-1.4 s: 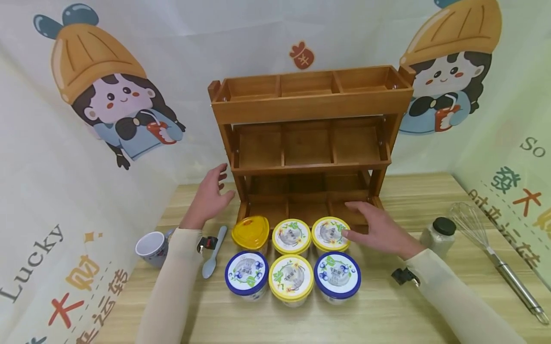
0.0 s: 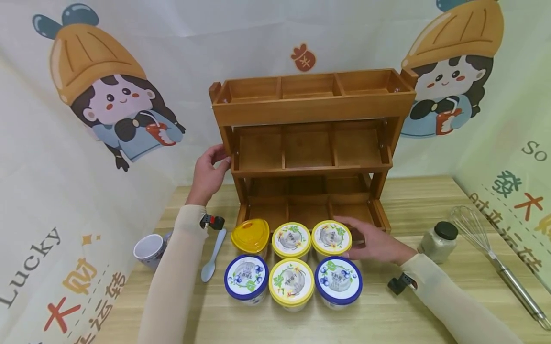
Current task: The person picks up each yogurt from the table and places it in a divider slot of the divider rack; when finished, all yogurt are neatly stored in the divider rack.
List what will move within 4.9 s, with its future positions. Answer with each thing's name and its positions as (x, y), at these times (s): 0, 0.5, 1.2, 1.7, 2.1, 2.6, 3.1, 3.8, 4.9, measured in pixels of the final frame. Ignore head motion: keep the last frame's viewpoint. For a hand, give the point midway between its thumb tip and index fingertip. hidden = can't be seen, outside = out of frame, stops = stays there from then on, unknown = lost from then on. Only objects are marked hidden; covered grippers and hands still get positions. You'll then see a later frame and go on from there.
yellow-rimmed round yogurt cup: (331, 239) (336, 237) (350, 222) (357, 199) (355, 205) stops
right hand: (327, 231) (330, 230) (342, 214) (349, 194) (348, 200) (347, 205) (351, 199) (336, 219) (329, 269)

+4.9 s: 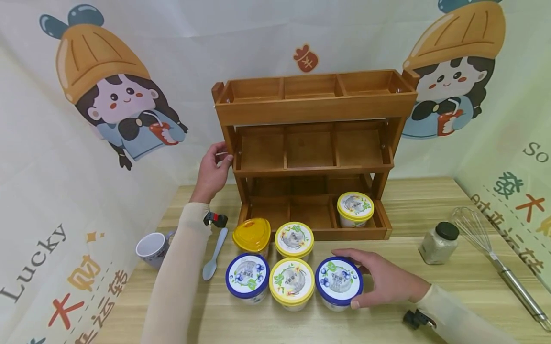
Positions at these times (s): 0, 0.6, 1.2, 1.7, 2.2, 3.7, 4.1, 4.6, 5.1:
blue-rimmed round yogurt cup: (339, 282) (341, 270) (340, 238) (330, 218) (319, 205) (310, 205) stops
right hand: (330, 268) (332, 258) (330, 228) (322, 210) (313, 200) (305, 199) (306, 198) (309, 204) (303, 217)

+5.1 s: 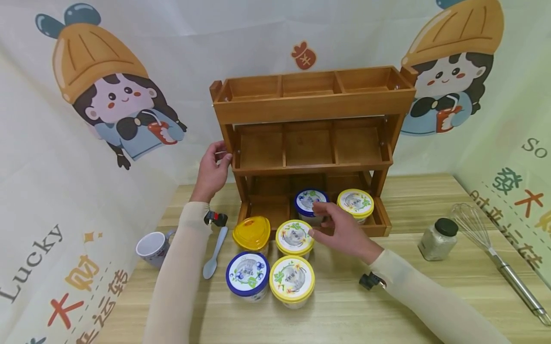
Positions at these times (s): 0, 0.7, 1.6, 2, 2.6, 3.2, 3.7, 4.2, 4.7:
yellow-rimmed round yogurt cup: (294, 238) (294, 238) (297, 236) (298, 233) (294, 218) (285, 204) (277, 198) (271, 197) (265, 200)
right hand: (303, 216) (295, 230) (291, 231) (293, 227) (289, 211) (282, 198) (275, 194) (269, 193) (262, 197)

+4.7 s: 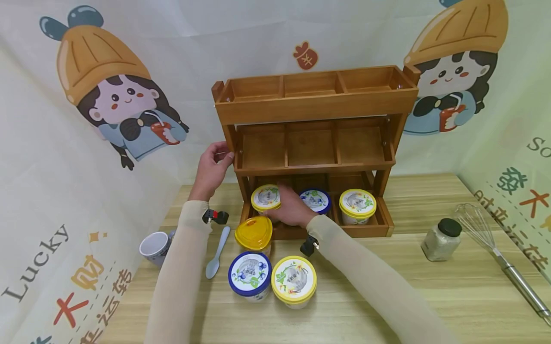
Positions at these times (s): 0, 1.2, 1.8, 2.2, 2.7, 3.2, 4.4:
yellow-rimmed round yogurt cup: (294, 281) (294, 281) (294, 281) (294, 281) (292, 280) (293, 280) (324, 222)
right hand: (264, 197) (271, 198) (281, 219) (286, 242) (291, 266) (290, 267) (320, 214)

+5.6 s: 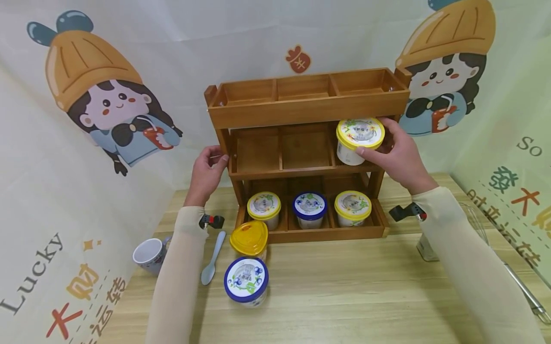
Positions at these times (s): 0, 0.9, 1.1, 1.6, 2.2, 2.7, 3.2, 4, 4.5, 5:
right hand: (352, 137) (355, 147) (357, 149) (363, 165) (329, 201) (299, 213) (272, 223) (250, 232) (250, 234) (258, 229)

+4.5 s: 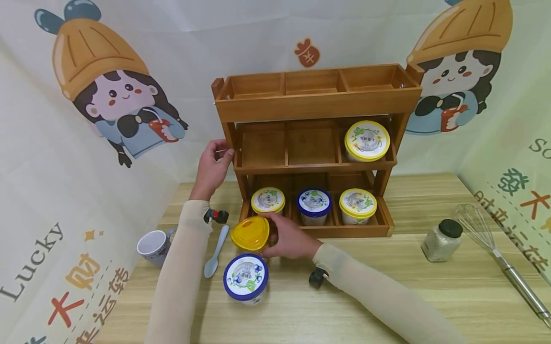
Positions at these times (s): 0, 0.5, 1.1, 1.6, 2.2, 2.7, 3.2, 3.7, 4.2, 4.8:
yogurt cup with triangular yellow lid: (251, 234) (261, 231) (274, 218) (288, 196) (307, 158) (313, 145) (310, 142) stops
right hand: (254, 229) (262, 224) (274, 213) (289, 193) (307, 160) (312, 149) (308, 148) (310, 149) (313, 160) (309, 186)

